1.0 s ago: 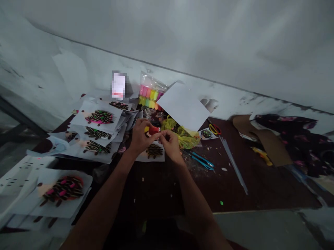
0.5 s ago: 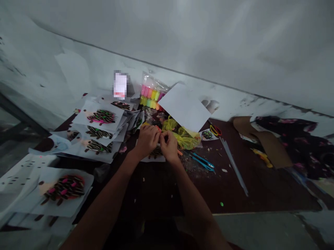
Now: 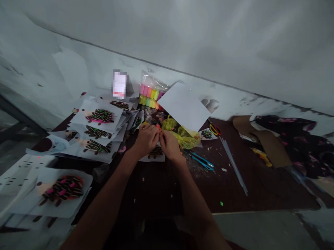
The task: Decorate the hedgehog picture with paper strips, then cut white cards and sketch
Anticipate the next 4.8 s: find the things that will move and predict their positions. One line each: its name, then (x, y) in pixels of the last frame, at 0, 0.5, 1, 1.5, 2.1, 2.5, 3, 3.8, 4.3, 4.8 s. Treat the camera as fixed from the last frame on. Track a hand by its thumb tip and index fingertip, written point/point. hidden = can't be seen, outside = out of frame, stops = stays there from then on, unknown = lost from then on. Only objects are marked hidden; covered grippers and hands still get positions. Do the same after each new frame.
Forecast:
red clay in clear wrapper: (158, 128) (159, 129) (158, 129) (158, 128) (155, 134) (154, 134) (154, 135) (152, 132) (142, 135) (143, 138)
left hand: (157, 133)/(158, 136) (158, 133)/(156, 138) (156, 135)/(156, 138) (156, 134)/(158, 137) (159, 138)/(162, 127) (158, 137)/(158, 133) (157, 138)/(159, 135) (158, 130)/(157, 128) (149, 124)/(149, 129) (151, 127)/(150, 132)
right hand: (160, 135)/(158, 138) (160, 135)/(157, 138) (159, 136)/(156, 139) (160, 135)/(156, 139) (163, 133)/(162, 139) (159, 135)/(157, 134) (160, 135)/(156, 136) (166, 129)/(165, 129) (158, 132)/(159, 136) (156, 138)/(154, 137)

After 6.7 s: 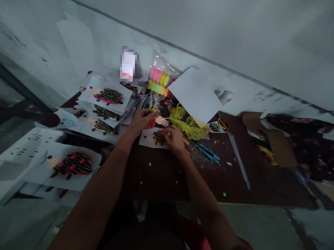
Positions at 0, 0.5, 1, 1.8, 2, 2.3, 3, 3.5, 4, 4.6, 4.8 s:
red clay in clear wrapper: (151, 124) (152, 124) (152, 124) (158, 129) (158, 129) (159, 129) (159, 129) (160, 131) (155, 126) stops
left hand: (160, 111)/(157, 118) (160, 111)/(157, 118) (160, 112)/(157, 118) (163, 118)/(157, 126) (163, 118)/(157, 126) (162, 118)/(157, 126) (163, 118)/(158, 126) (165, 119)/(158, 127) (158, 113)/(151, 122) stops
right hand: (162, 132)/(159, 133) (161, 134)/(159, 133) (161, 134)/(158, 134) (161, 129)/(160, 131) (161, 130)/(159, 131) (162, 130)/(157, 128) (159, 132)/(157, 133) (161, 134)/(160, 136) (170, 127)/(167, 131) (167, 127)/(164, 128) (169, 128)/(165, 127)

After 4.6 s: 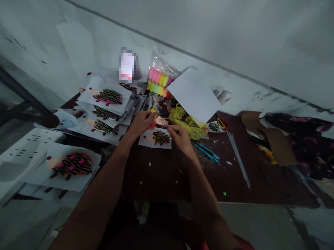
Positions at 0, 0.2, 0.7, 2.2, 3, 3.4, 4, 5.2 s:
red clay in clear wrapper: (152, 125) (152, 125) (152, 126) (153, 126) (153, 126) (160, 132) (160, 131) (154, 125)
left hand: (156, 113)/(148, 121) (156, 113)/(148, 121) (156, 113)/(149, 121) (156, 113)/(149, 121) (157, 114)/(149, 122) (165, 120)/(158, 127) (164, 120)/(159, 127) (158, 113)/(150, 122)
right hand: (167, 127)/(163, 128) (168, 128)/(164, 126) (166, 130)/(164, 132) (161, 138)/(159, 138) (162, 135)/(159, 135) (163, 132)/(160, 136) (161, 133)/(160, 134) (174, 124)/(172, 135)

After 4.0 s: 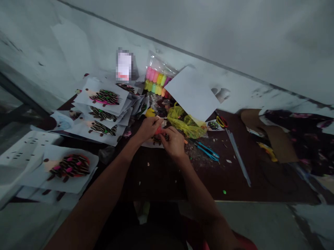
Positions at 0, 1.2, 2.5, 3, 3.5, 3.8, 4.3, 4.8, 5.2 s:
red clay in clear wrapper: (159, 131) (152, 125) (152, 125) (153, 126) (152, 126) (152, 126) (154, 127) (158, 130) (158, 130)
left hand: (162, 119)/(157, 127) (156, 113)/(148, 122) (155, 113)/(148, 122) (155, 113)/(148, 122) (155, 114)/(148, 122) (155, 114)/(148, 122) (157, 115)/(151, 123) (161, 120)/(156, 127) (161, 120)/(156, 127)
right hand: (160, 133)/(158, 134) (172, 123)/(171, 135) (168, 132)/(167, 133) (166, 133)/(163, 133) (164, 134)/(161, 133) (167, 136)/(161, 133) (165, 130)/(162, 131) (161, 133)/(161, 134) (159, 133)/(157, 131)

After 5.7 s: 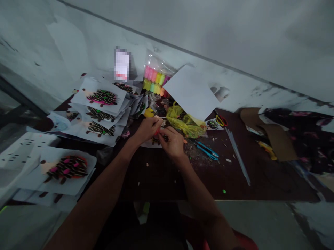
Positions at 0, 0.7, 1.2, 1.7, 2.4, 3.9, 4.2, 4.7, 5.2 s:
left hand: (161, 121)/(157, 129) (160, 119)/(154, 127) (157, 116)/(149, 124) stops
right hand: (159, 133)/(156, 135) (161, 131)/(160, 133) (165, 129)/(164, 130) (164, 128)/(165, 128) (165, 127)/(167, 131) (167, 134)/(166, 135) (168, 136)/(164, 137) stops

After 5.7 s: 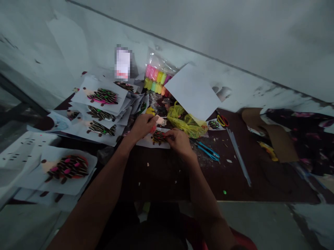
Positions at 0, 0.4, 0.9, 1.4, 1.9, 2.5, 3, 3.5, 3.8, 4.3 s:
red clay in clear wrapper: (153, 128) (154, 128) (161, 126) (166, 124) (182, 117) stops
small white card with hedgehog picture: (154, 139) (154, 139) (154, 139) (154, 139) (154, 139) (154, 139) (156, 137) (161, 130) (165, 119) (156, 120)
left hand: (158, 117)/(150, 125) (157, 118)/(151, 125) (166, 124)/(165, 126) (170, 126)/(168, 125) (149, 122)/(152, 123) (148, 125)/(150, 128) (152, 123)/(152, 125) (152, 115)/(152, 116) (159, 124)/(159, 117) (146, 102)/(160, 106)
right hand: (168, 137)/(162, 136) (167, 138)/(162, 137) (164, 130)/(162, 130) (175, 125)/(172, 129) (185, 123)/(184, 125) (172, 131)/(173, 137) (172, 133)/(170, 136) (174, 129)/(172, 130) (177, 124)/(177, 127) (166, 128)/(165, 128)

